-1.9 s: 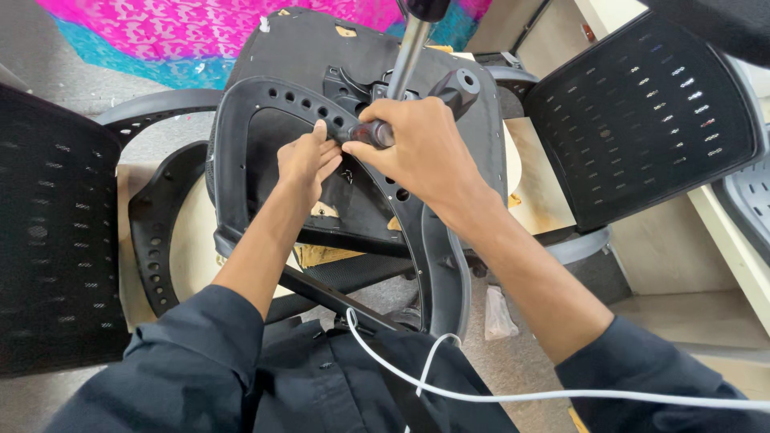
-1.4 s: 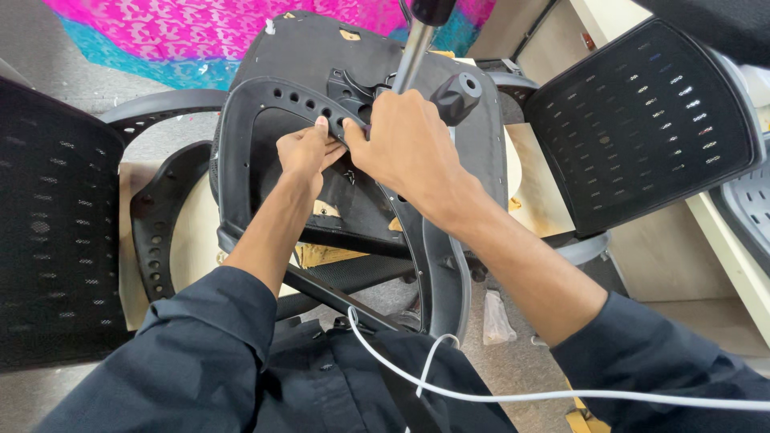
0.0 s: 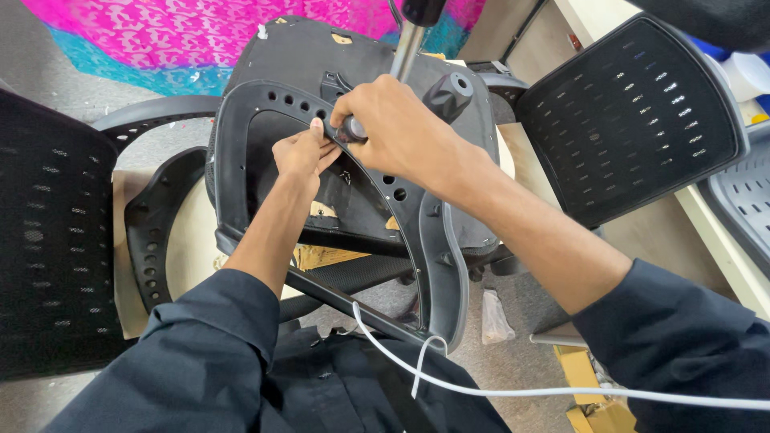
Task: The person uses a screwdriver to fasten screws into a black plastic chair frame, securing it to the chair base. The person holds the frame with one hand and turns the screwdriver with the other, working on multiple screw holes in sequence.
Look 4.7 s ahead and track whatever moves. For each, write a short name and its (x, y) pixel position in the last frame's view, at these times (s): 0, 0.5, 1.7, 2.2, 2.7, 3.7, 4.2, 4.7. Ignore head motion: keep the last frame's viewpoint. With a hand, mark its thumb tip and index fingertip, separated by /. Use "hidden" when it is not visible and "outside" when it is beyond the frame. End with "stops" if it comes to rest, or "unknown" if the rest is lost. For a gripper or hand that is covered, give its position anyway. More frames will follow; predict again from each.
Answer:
red and black screwdriver: (351, 129) (332, 121) (346, 150) (348, 143) (345, 151) (359, 136) (328, 172) (324, 168)
black plastic armrest frame with holes: (337, 130) (336, 133) (342, 135) (341, 137) (336, 136) (349, 138) stops
right hand: (353, 140)/(344, 126) (317, 123)/(349, 126) (317, 148)/(347, 142) (317, 140)/(349, 135) (329, 158)/(343, 131) (346, 124)/(367, 143) (330, 168)/(315, 192) (332, 169)/(314, 168)

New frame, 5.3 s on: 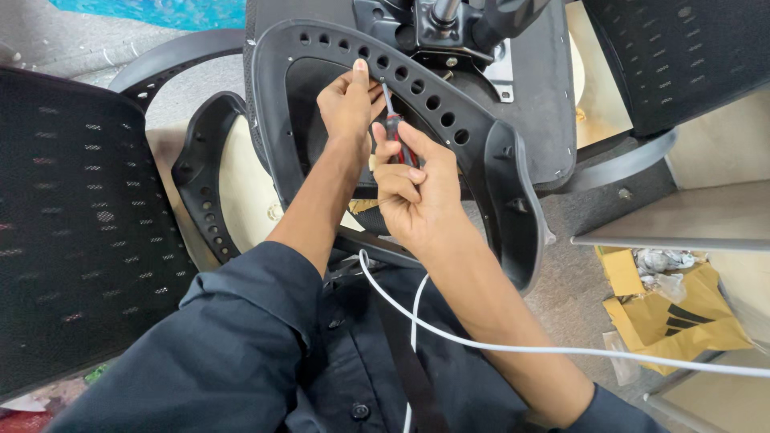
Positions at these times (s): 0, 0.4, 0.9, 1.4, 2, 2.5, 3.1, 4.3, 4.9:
right hand: (405, 124)/(379, 129) (417, 125)/(384, 140) (402, 129)/(405, 145) (407, 133)/(392, 143) (395, 123)/(385, 136) (404, 122)/(370, 134) (393, 119)/(384, 140) (392, 107)/(377, 130) (397, 115)/(389, 113)

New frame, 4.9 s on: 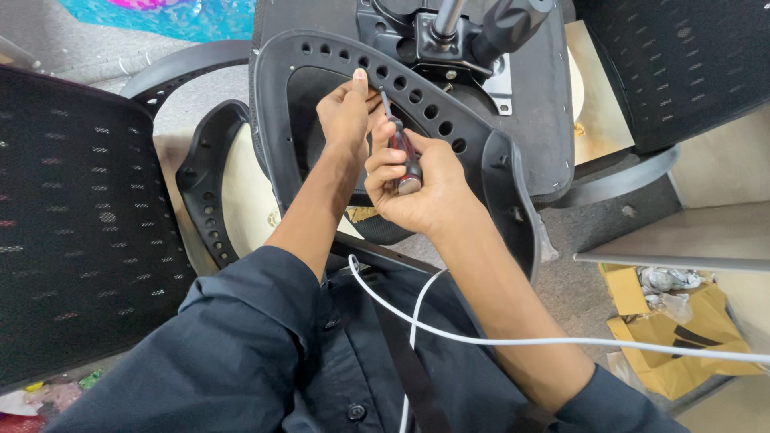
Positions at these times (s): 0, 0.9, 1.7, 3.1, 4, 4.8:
right hand: (395, 125)/(387, 123) (399, 121)/(382, 137) (397, 115)/(367, 142) (404, 109)/(382, 108) (396, 113)/(383, 124) (394, 133)/(383, 129)

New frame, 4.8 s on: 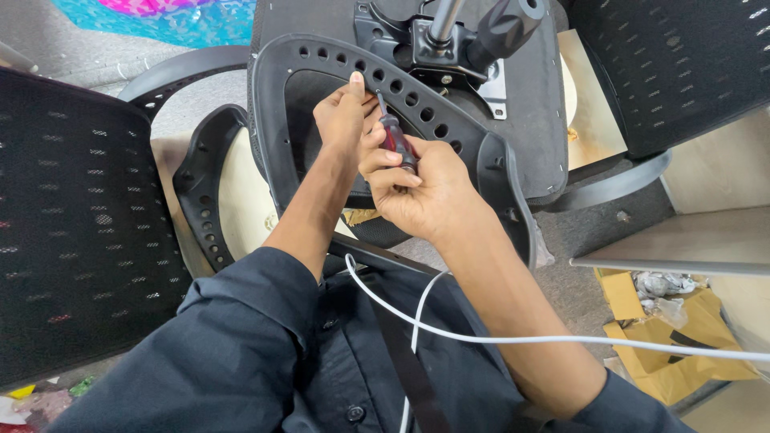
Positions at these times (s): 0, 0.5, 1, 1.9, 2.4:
right hand: (389, 134)/(378, 129) (390, 126)/(370, 160) (393, 127)/(373, 136) (396, 123)/(381, 130) (404, 118)/(382, 136)

